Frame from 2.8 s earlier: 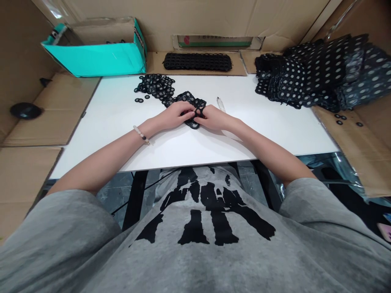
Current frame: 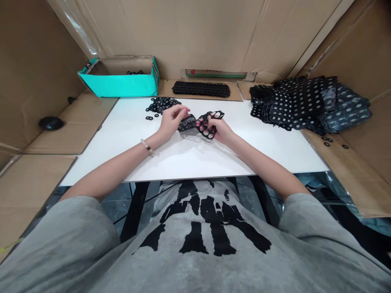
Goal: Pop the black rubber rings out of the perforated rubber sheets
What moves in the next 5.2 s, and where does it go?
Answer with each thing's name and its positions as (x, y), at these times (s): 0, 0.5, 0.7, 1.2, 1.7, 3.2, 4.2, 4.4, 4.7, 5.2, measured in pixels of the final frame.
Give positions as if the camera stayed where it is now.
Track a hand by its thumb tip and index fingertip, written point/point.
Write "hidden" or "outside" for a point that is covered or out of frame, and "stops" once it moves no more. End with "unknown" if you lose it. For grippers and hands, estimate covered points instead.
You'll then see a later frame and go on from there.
black perforated rubber sheet: (202, 124) (199, 126) (201, 126) (203, 128) (196, 129) (195, 126) (195, 127) (195, 126) (194, 128) (198, 130)
left hand: (190, 111)/(189, 115) (184, 113)/(185, 114) (189, 117)/(190, 117) (198, 129)/(199, 125) (172, 109)/(174, 102) (182, 106)/(180, 110) (193, 119)/(190, 123) (188, 114)/(186, 118) (171, 108)/(170, 108) (194, 123)/(193, 122)
right hand: (207, 128)/(211, 121) (204, 117)/(213, 119) (206, 120)/(216, 120) (193, 124)/(207, 124) (193, 127)/(199, 127) (191, 128)/(198, 128) (189, 129)/(195, 132) (189, 127)/(196, 130) (192, 125)/(195, 128) (191, 126)/(195, 127)

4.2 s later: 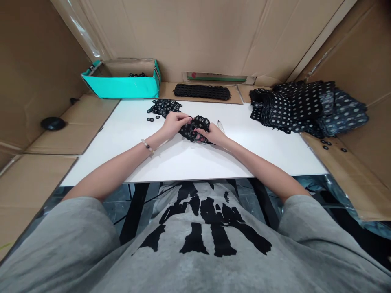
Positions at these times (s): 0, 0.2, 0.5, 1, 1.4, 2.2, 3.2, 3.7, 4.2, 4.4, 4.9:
left hand: (193, 121)/(191, 125) (189, 116)/(187, 120) (172, 110)/(171, 110) (195, 125)/(194, 124) (198, 129)/(199, 126) (191, 115)/(185, 116) (191, 119)/(189, 122) (194, 126)/(194, 129) stops

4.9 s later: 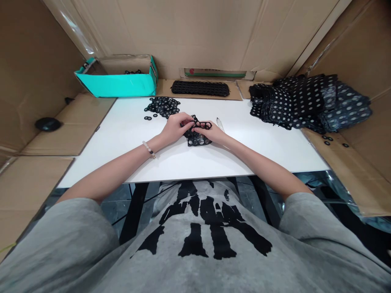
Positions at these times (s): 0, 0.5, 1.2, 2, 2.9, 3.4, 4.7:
right hand: (190, 130)/(192, 130) (190, 132)/(192, 135) (194, 135)/(195, 137) (195, 137)/(196, 137) stops

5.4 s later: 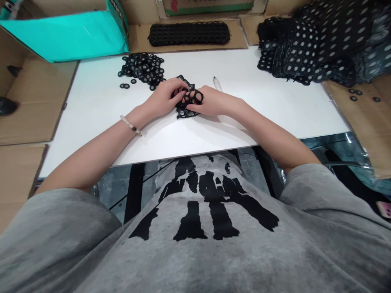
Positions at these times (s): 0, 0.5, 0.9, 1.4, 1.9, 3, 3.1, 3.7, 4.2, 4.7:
black perforated rubber sheet: (189, 98) (190, 101) (189, 101) (190, 101) (188, 101) (182, 97) (183, 96) (183, 96) (181, 93) (180, 92)
left hand: (186, 95)/(188, 93) (188, 92)/(191, 93) (189, 91)/(191, 92) (188, 93)/(190, 93) (184, 92)/(186, 89) (169, 79)/(169, 83) (175, 83)/(173, 85) (184, 91)/(177, 84) (159, 72)/(150, 69) (167, 78)/(167, 81)
right hand: (187, 108)/(192, 109) (186, 111)/(192, 109) (188, 109)/(193, 109) (189, 110)/(193, 109) (177, 102)/(182, 104) (172, 92)/(189, 94) (172, 91)/(188, 94) (171, 96)/(188, 95) (179, 89)/(193, 88) (184, 89)/(183, 89)

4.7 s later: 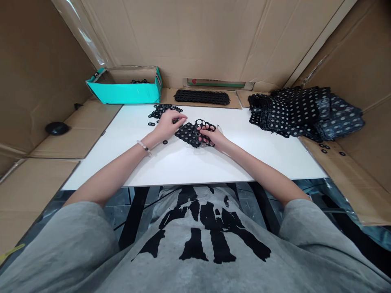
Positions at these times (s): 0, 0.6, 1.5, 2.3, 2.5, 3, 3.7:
left hand: (186, 122)/(185, 124) (188, 122)/(183, 121) (198, 137)/(197, 131) (197, 128)/(194, 124) (199, 130)/(195, 128) (177, 115)/(176, 114) (199, 132)/(193, 129)
right hand: (197, 131)/(197, 131) (194, 132)/(201, 133) (193, 132)/(198, 133) (193, 129)/(199, 131) (191, 129)/(198, 131) (199, 130)/(205, 132) (196, 126)/(202, 129)

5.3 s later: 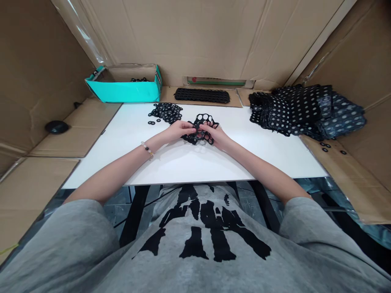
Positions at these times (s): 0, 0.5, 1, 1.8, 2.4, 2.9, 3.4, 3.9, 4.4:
right hand: (196, 125)/(203, 127) (196, 126)/(201, 128) (191, 131)/(200, 133) (191, 132)/(199, 134) (187, 137)/(198, 138) (193, 140)/(200, 142) (192, 136)/(198, 138) stops

